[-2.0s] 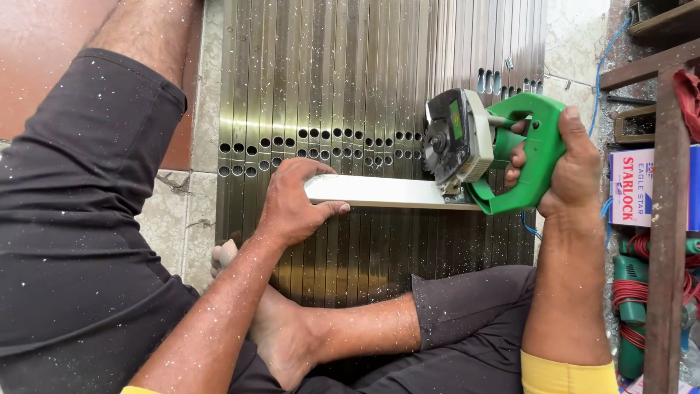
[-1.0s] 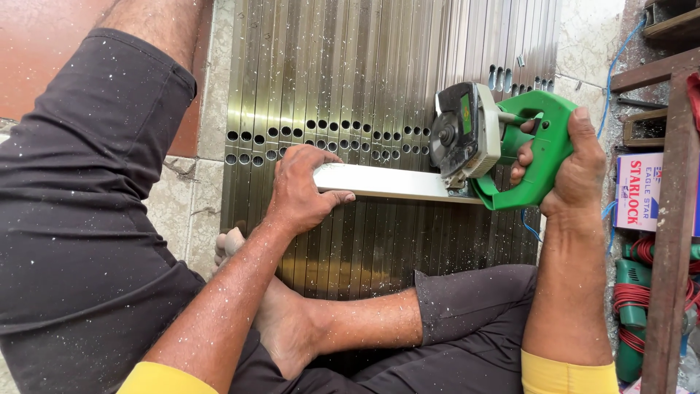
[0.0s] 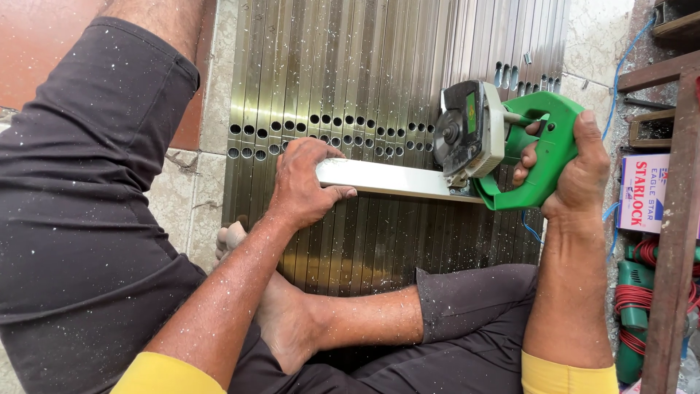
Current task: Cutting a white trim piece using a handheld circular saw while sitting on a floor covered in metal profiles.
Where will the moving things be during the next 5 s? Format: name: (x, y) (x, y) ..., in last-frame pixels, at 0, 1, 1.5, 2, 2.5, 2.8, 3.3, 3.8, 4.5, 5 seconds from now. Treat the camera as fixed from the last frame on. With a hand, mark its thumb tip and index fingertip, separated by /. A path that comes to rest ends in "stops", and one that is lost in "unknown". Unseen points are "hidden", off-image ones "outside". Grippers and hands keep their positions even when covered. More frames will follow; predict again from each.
left hand: (356, 197)/(340, 159) (353, 193)/(335, 155) (353, 193)/(335, 154) (352, 192)/(335, 153) (351, 193)/(334, 153) (350, 192)/(333, 152) (349, 191)/(332, 153) (345, 191)/(326, 153) stops
right hand: (596, 110)/(536, 132) (593, 104)/(536, 123) (591, 106)/(537, 128) (589, 108)/(532, 125) (589, 104)/(533, 121) (587, 105)/(534, 126) (586, 107)/(530, 125) (588, 99)/(528, 117) (583, 102)/(528, 124) (587, 101)/(535, 120)

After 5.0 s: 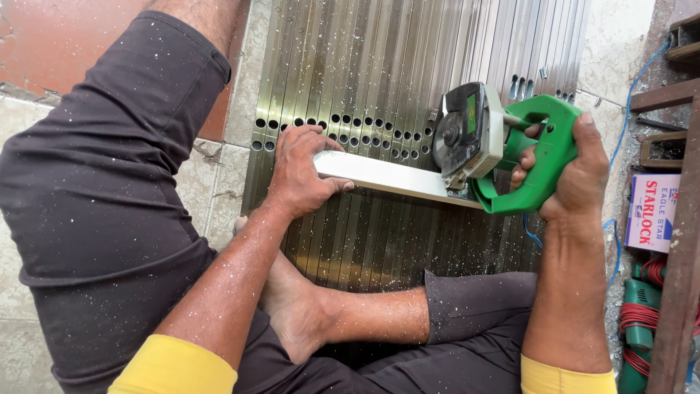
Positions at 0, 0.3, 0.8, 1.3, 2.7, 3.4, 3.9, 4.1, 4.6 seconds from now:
right hand: (595, 119)/(543, 134) (591, 116)/(535, 131) (589, 120)/(535, 139) (587, 123)/(532, 139) (583, 124)/(531, 141) (588, 118)/(533, 138) (579, 124)/(525, 140) stops

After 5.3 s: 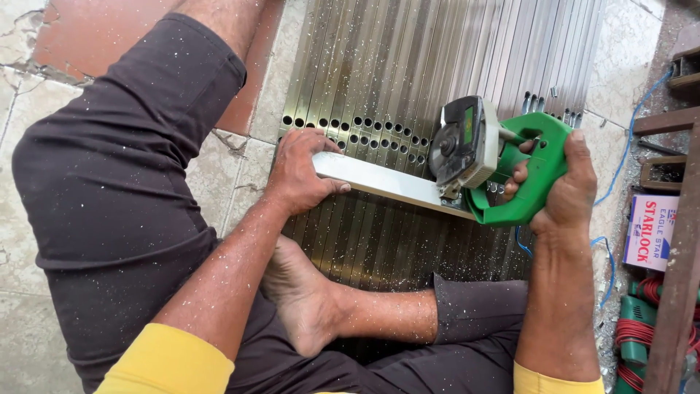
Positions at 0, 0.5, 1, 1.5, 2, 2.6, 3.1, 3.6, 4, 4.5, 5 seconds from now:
right hand: (584, 133)/(530, 148) (582, 134)/(529, 150) (578, 136)/(525, 150) (579, 134)/(526, 147) (577, 134)/(525, 149) (572, 136)/(522, 150) (579, 130)/(526, 143) (577, 132)/(523, 148) (572, 131)/(521, 147) stops

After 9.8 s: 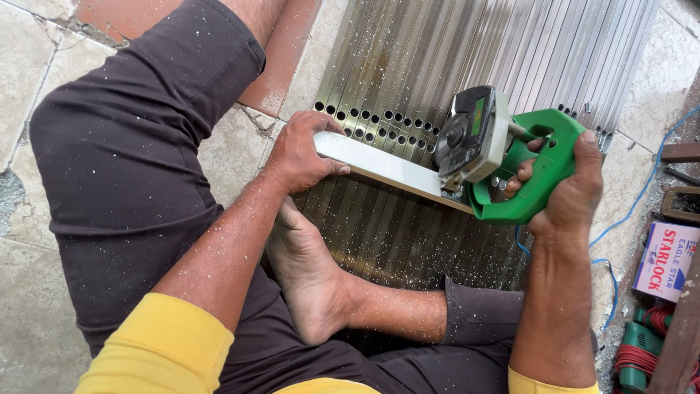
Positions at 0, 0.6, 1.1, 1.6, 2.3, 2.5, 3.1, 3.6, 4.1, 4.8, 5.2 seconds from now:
green circular saw with white guide: (504, 155) (503, 156) (502, 153) (520, 155) (579, 142) (579, 142) (568, 126) stops
small metal offcut: hidden hidden hidden hidden (513, 255) (513, 255) (501, 242) (512, 228) hidden hidden hidden
left hand: (347, 173)/(340, 137) (343, 171)/(335, 134) (341, 172)/(334, 135) (354, 147)/(337, 75) (348, 126)/(343, 103) (355, 135)/(349, 120) (364, 128)/(358, 116) (368, 127)/(361, 117) (376, 152)/(368, 142) (380, 150)/(374, 134) (378, 150)/(373, 137)
right hand: (598, 136)/(540, 145) (598, 132)/(538, 144) (595, 131)/(537, 143) (575, 149)/(560, 150) (664, 165)/(640, 157) (650, 167)/(619, 151) (484, 246)/(501, 232) (501, 235)/(506, 221) (633, 295)/(643, 283) (460, 141)/(469, 127) (467, 140)/(470, 127)

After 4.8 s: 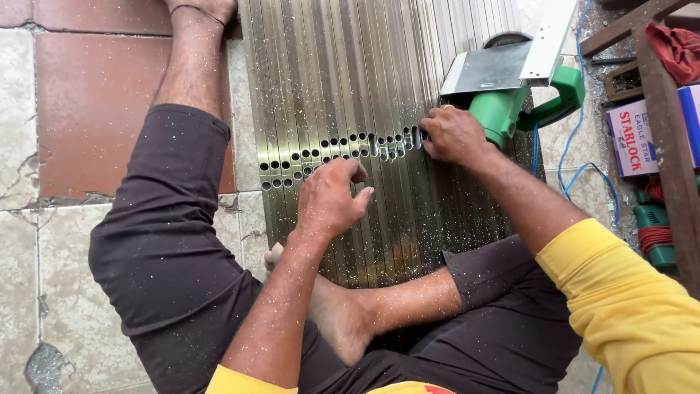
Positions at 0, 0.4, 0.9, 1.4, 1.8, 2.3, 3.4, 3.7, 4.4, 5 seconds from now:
small metal offcut: hidden hidden (420, 131) (435, 146) hidden hidden hidden hidden hidden hidden
right hand: (427, 144)/(429, 129) (432, 140)/(430, 128) (429, 136)/(429, 130) (435, 141)/(432, 139) (422, 143)/(414, 133) (416, 141)/(406, 133) (406, 147)/(405, 139) (401, 155)/(399, 144) (423, 128)/(416, 132) (397, 150)/(389, 141)

